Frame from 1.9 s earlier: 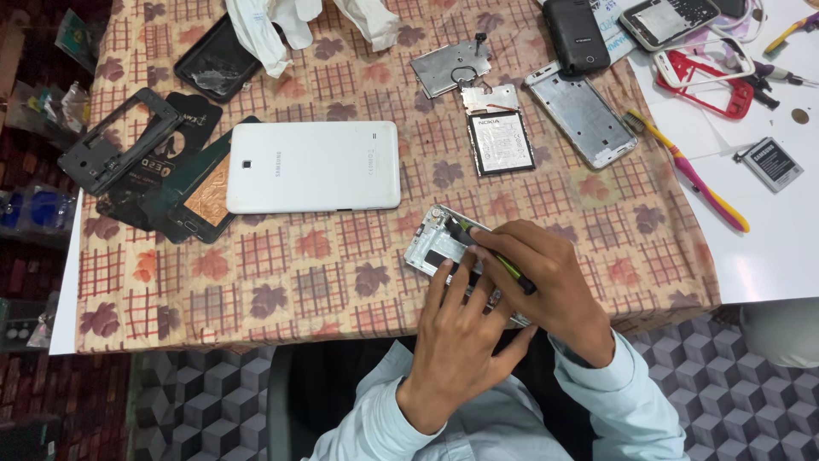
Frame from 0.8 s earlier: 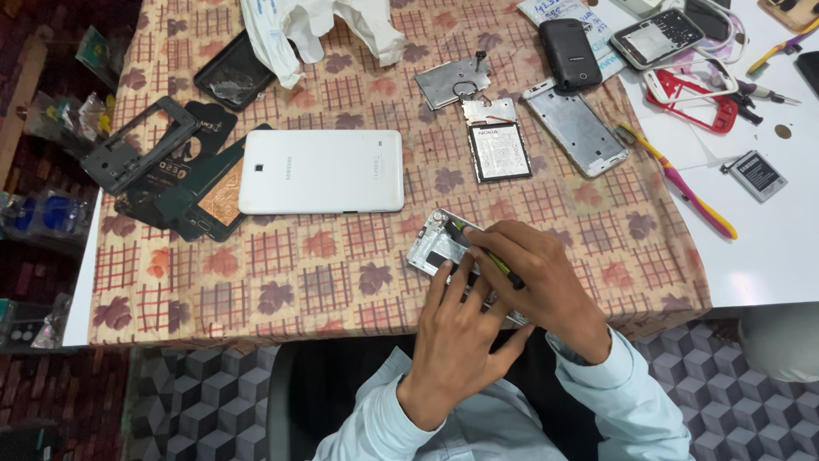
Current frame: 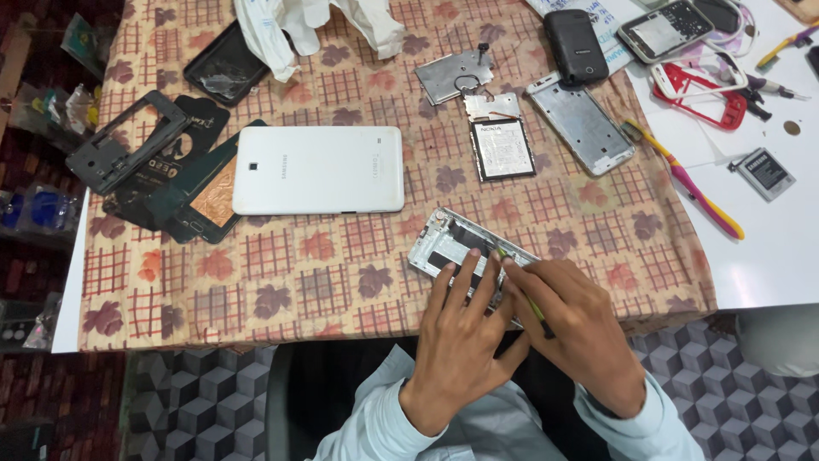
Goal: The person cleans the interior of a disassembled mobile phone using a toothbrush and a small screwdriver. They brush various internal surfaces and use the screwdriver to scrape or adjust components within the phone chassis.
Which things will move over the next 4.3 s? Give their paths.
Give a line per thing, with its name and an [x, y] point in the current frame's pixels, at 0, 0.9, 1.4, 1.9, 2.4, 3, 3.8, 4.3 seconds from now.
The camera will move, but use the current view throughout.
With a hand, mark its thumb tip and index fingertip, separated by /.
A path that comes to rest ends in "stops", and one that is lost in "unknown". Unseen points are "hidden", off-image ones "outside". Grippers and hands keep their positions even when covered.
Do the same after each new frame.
silver open phone chassis with black strips: [475, 265] [482, 266] [485, 271] [492, 254] [489, 268] stops
black and green screwdriver: [525, 295] [557, 323] [573, 316] [564, 289] [564, 273] [581, 312] [581, 309] [597, 297]
left hand: [522, 336]/[511, 286] [535, 327]/[514, 277] [544, 320]/[516, 272] [504, 287]/[473, 228] [513, 305]/[461, 249] [515, 303]/[462, 245] stops
right hand: [515, 295]/[509, 260] [546, 322]/[545, 292] [565, 321]/[565, 291] [556, 297]/[559, 261] [550, 276]/[554, 243] [571, 301]/[570, 278] [573, 305]/[569, 276] [586, 290]/[588, 272]

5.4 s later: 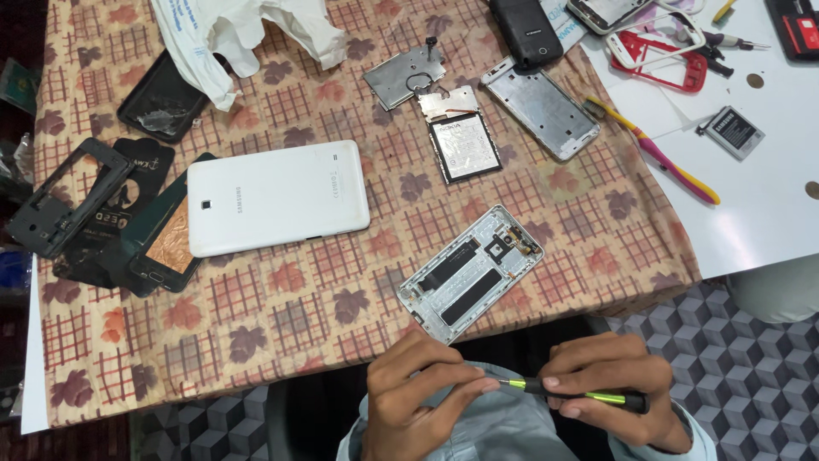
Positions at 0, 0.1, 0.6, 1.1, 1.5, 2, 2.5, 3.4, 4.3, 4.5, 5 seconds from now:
silver open phone chassis with black strips: [470, 274] [470, 274] [470, 274] [470, 274] [470, 274] [470, 274] [470, 274] [478, 266] [473, 264] [470, 261] [468, 255]
black and green screwdriver: [567, 392] [565, 391] [571, 376] [564, 381] [562, 374] [579, 370] [644, 311] [576, 295] [547, 303] [532, 283] [516, 280]
left hand: [496, 383]/[480, 374] [492, 381]/[475, 375] [495, 371]/[481, 386] [496, 392]/[482, 394] [487, 381]/[479, 375] [416, 343]/[419, 351] [403, 313]/[406, 299] [492, 309]/[465, 262] [485, 306]/[461, 260] [482, 305]/[460, 256] [478, 298]/[456, 258]
right hand: [571, 406]/[551, 376] [569, 407]/[550, 380] [576, 390]/[558, 369] [576, 404]/[550, 385] [568, 394]/[543, 381] [604, 387]/[580, 359] [636, 305]/[634, 292] [569, 293]/[566, 270] [543, 307]/[543, 275] [515, 296]/[519, 259] [504, 301]/[510, 253]

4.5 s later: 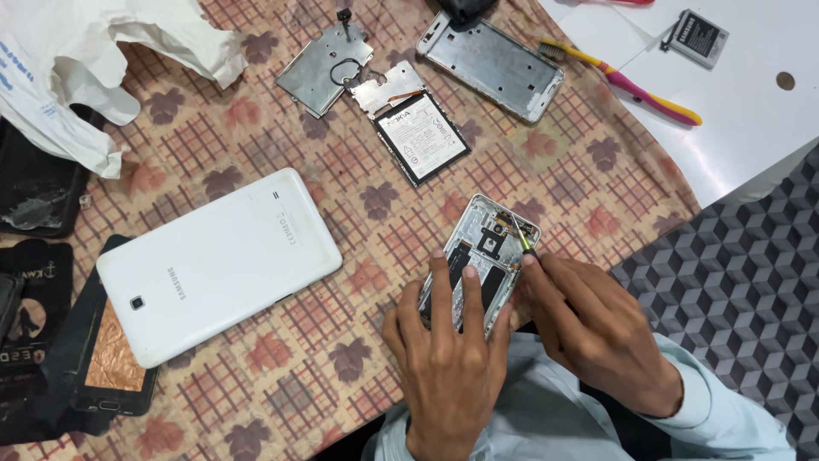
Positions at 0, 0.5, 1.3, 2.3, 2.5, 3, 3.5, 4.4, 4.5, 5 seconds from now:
black and green screwdriver: [550, 279] [533, 279] [543, 281] [552, 270] [538, 258] [538, 235] [550, 216] [579, 155] stops
yellow and pink toothbrush: [621, 81] [621, 81] [621, 81] [621, 81] [621, 81] [621, 81] [621, 81] [621, 81] [621, 81] [634, 108]
right hand: [534, 294]/[531, 259] [524, 301]/[520, 254] [532, 297]/[530, 256] [535, 282]/[540, 243] [517, 271]/[518, 231] [533, 240]/[520, 213] [554, 225]/[526, 210] [594, 171]/[603, 146] [639, 115]/[655, 93] [672, 138]/[663, 120]

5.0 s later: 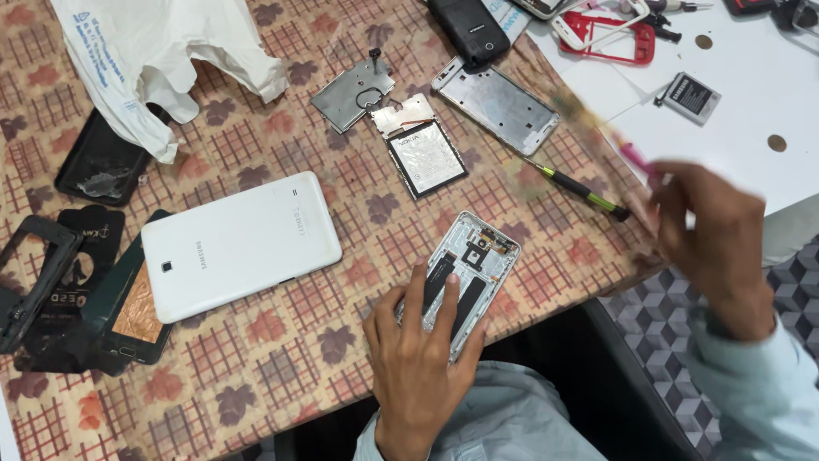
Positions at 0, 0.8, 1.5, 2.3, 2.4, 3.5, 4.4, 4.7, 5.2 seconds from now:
yellow and pink toothbrush: [627, 154] [564, 272] [569, 284] [563, 277] [532, 259] [578, 303] [534, 260] [590, 310] [545, 273]
right hand: [664, 185]/[654, 167] [599, 312]/[573, 277] [601, 316]/[584, 284] [613, 325]/[571, 273] [590, 315]/[552, 261] [627, 368]/[591, 299] [585, 319]/[552, 261] [642, 378]/[599, 308] [597, 337]/[557, 270]

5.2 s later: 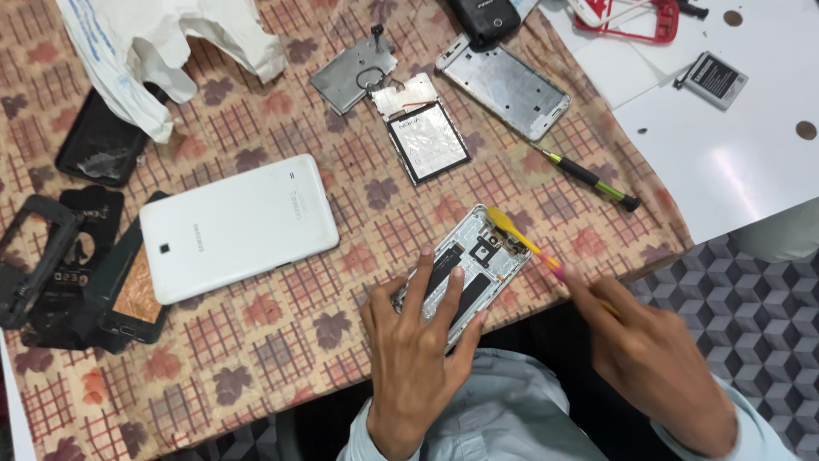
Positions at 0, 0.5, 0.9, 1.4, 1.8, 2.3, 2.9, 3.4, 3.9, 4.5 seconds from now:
silver open phone chassis with black strips: [462, 275] [461, 280] [468, 278] [463, 272] [436, 259] stops
yellow and pink toothbrush: [552, 265] [530, 243] [580, 266] [564, 234] [569, 231] [515, 227] [483, 223] [526, 223] [537, 219] [526, 220]
left hand: [479, 320]/[456, 275] [478, 325]/[459, 277] [479, 324]/[462, 279] [460, 319]/[455, 274] [459, 319]/[450, 278] [453, 314]/[449, 277] [449, 315]/[445, 279] [452, 313]/[449, 277] stops
right hand: [603, 333]/[563, 262] [589, 302]/[551, 243] [638, 324]/[595, 264] [614, 265]/[582, 231] [628, 260]/[588, 237] [589, 251]/[535, 224] [563, 225]/[498, 224] [580, 225]/[545, 219] [585, 243]/[554, 217] [576, 242]/[540, 220]

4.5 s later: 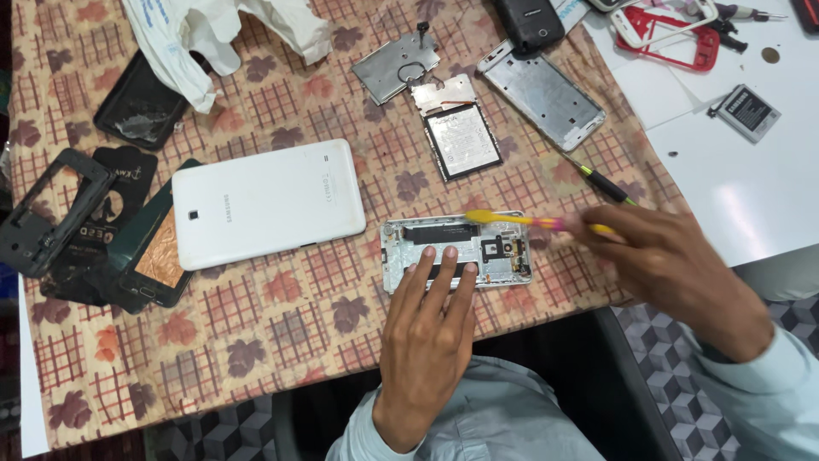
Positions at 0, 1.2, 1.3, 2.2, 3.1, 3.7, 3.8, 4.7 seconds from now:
yellow and pink toothbrush: [548, 223] [484, 226] [519, 225] [523, 229] [543, 228] [483, 231] [513, 230] [532, 259]
left hand: [470, 306]/[469, 269] [471, 305]/[471, 269] [471, 304]/[470, 268] [467, 305]/[467, 269] [467, 306]/[467, 270] [469, 305]/[468, 269] [468, 304]/[469, 270] [446, 310]/[449, 285]
right hand: [596, 249]/[563, 223] [536, 251]/[511, 225] [561, 251]/[535, 226] [580, 260]/[545, 235] [605, 261]/[561, 229] [533, 257]/[503, 229] [557, 259]/[528, 232] [583, 287]/[546, 259]

